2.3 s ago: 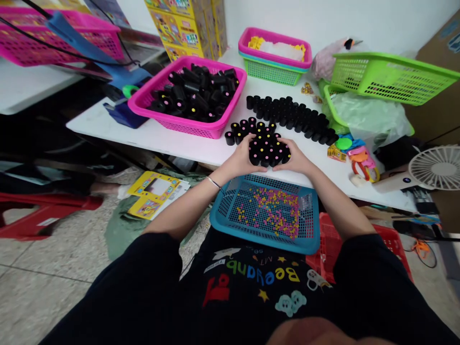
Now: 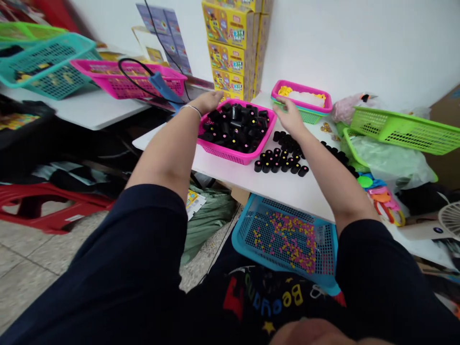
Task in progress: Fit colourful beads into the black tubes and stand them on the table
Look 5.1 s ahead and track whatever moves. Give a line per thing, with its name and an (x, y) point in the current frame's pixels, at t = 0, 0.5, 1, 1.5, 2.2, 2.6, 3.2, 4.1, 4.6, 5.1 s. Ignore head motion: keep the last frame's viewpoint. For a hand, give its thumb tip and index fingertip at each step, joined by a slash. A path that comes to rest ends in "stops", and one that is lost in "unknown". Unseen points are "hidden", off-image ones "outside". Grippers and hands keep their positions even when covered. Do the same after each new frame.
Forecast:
bunch of black tubes with beads: (280, 162) (280, 162) (281, 161) (281, 168) (254, 122) (240, 129) hidden hidden hidden hidden
black tube: hidden hidden hidden hidden hidden hidden (266, 148) (264, 156) (286, 124) hidden
left hand: (222, 89)/(222, 98) (266, 184)/(254, 166) (279, 182)/(271, 150) (280, 186)/(278, 162) (258, 128)/(253, 117) (234, 119)/(235, 114) (222, 149)/(210, 144) (219, 155)/(215, 150) (222, 153)/(215, 149) (223, 153)/(216, 149)
right hand: (268, 104)/(270, 99) (293, 181)/(301, 153) (280, 179)/(279, 149) (272, 184)/(271, 158) (246, 138)/(246, 112) (229, 149)/(238, 117) (262, 150)/(265, 140) (258, 158)/(259, 155) (276, 121)/(273, 125) unknown

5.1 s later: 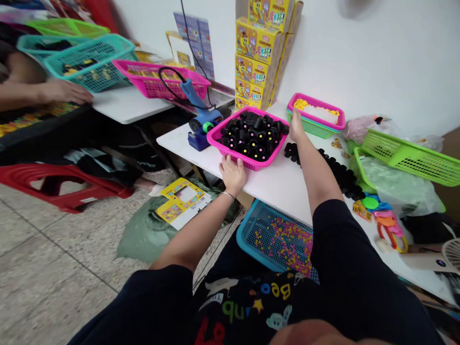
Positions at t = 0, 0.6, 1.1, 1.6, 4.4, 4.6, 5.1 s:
left hand: (237, 160)/(231, 155) (239, 159)/(232, 155) (239, 160)/(232, 156) (238, 160)/(231, 156) (241, 245)/(240, 228) (245, 242)/(238, 221) (287, 213)/(289, 205)

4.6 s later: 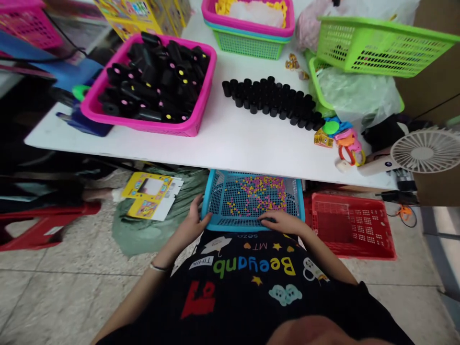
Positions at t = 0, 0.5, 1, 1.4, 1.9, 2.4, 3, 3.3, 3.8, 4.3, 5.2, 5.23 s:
bunch of empty black tubes: hidden hidden (283, 108) (279, 113) (271, 127) (274, 150) stops
black tube: hidden hidden hidden hidden hidden hidden (258, 151) (249, 151) (237, 156) stops
left hand: (212, 212)/(204, 194) (238, 173)/(242, 162) (274, 121)/(253, 95) (273, 130)/(266, 102) (266, 144)/(270, 113) (274, 170)/(264, 130) (267, 165)/(257, 124) (255, 163)/(248, 125) (243, 167)/(243, 135) (245, 165)/(243, 136) (244, 162)/(245, 137) (244, 161)/(245, 138)
right hand: (260, 226)/(253, 225) (308, 139)/(317, 126) (290, 129)/(307, 111) (278, 133)/(288, 107) (270, 146)/(272, 116) (273, 170)/(272, 132) (269, 210)/(267, 210) (266, 211)/(265, 213) (236, 152)/(239, 156) (241, 153)/(241, 160) (236, 150)/(237, 150) (236, 151)/(236, 149)

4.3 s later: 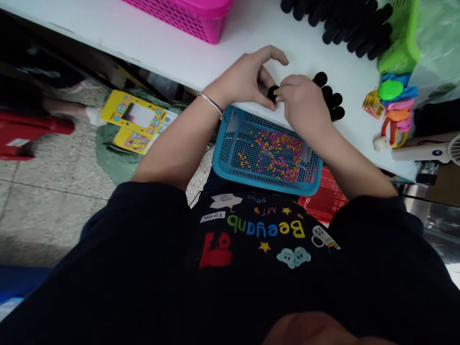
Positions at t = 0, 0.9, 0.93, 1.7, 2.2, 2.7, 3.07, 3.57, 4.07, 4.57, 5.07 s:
black tube: (274, 94) (274, 90) (275, 88) (279, 56) stops
black tube: hidden hidden hidden (329, 106) (294, 104) (281, 98) (281, 100) (283, 82) (293, 69) stops
black tube: hidden hidden hidden hidden hidden hidden hidden hidden (308, 117) (290, 120) (290, 119)
left hand: (277, 113)/(284, 68) (274, 109)/(284, 71) (275, 107)/(284, 73) (301, 120)/(305, 83) (270, 124)/(284, 91) (269, 124)/(286, 90) (269, 123)/(285, 88) (268, 103)/(273, 81) (312, 128)/(306, 114) (283, 130)/(286, 119) (283, 131)/(285, 120)
right hand: (275, 95)/(270, 105) (273, 86)/(270, 88) (274, 88)/(270, 87) (278, 167)/(274, 172) (286, 111)/(279, 114) (277, 103)/(274, 98) (275, 101)/(270, 97) (277, 168)/(273, 168) unknown

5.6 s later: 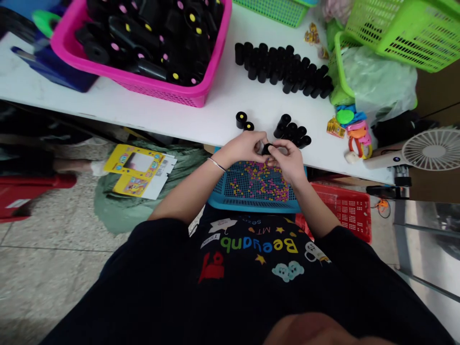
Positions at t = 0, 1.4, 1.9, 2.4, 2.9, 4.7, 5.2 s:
black tube: (267, 149) (257, 130) (255, 120) stops
black tube: hidden hidden (279, 130) (271, 144) (263, 146) (251, 127) (251, 127)
black tube: hidden hidden hidden hidden hidden (286, 135) (273, 145)
left hand: (264, 158)/(263, 149) (256, 138)/(252, 129) (278, 139)/(279, 123) (269, 149)/(274, 134) (260, 155)/(264, 134) (285, 145)/(285, 118) (269, 154)/(275, 127)
right hand: (266, 144)/(267, 143) (266, 192)/(263, 193) (272, 193)/(271, 195) (270, 185)/(272, 184) (265, 145)/(270, 140) (268, 180)/(266, 184) (279, 147)/(275, 154)

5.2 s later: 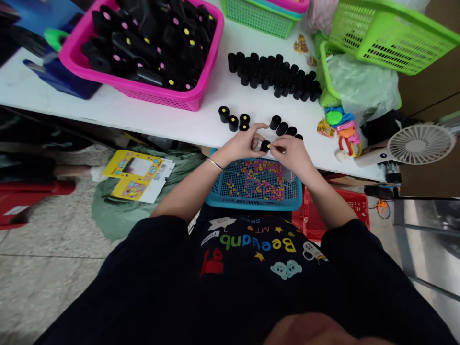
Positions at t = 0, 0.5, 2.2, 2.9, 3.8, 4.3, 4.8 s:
black tube: (265, 146) (262, 148) (254, 130) stops
black tube: hidden hidden (287, 142) (271, 145) (259, 140) (255, 133) (250, 127)
black tube: (275, 123) (275, 123) (275, 123) (275, 123) (275, 123) (277, 121) (270, 148)
left hand: (262, 155)/(267, 129) (261, 156)/(266, 133) (289, 146)/(284, 137) (271, 154)/(271, 144) (257, 145)/(256, 133) (274, 124)/(282, 113) (270, 153)/(276, 144)

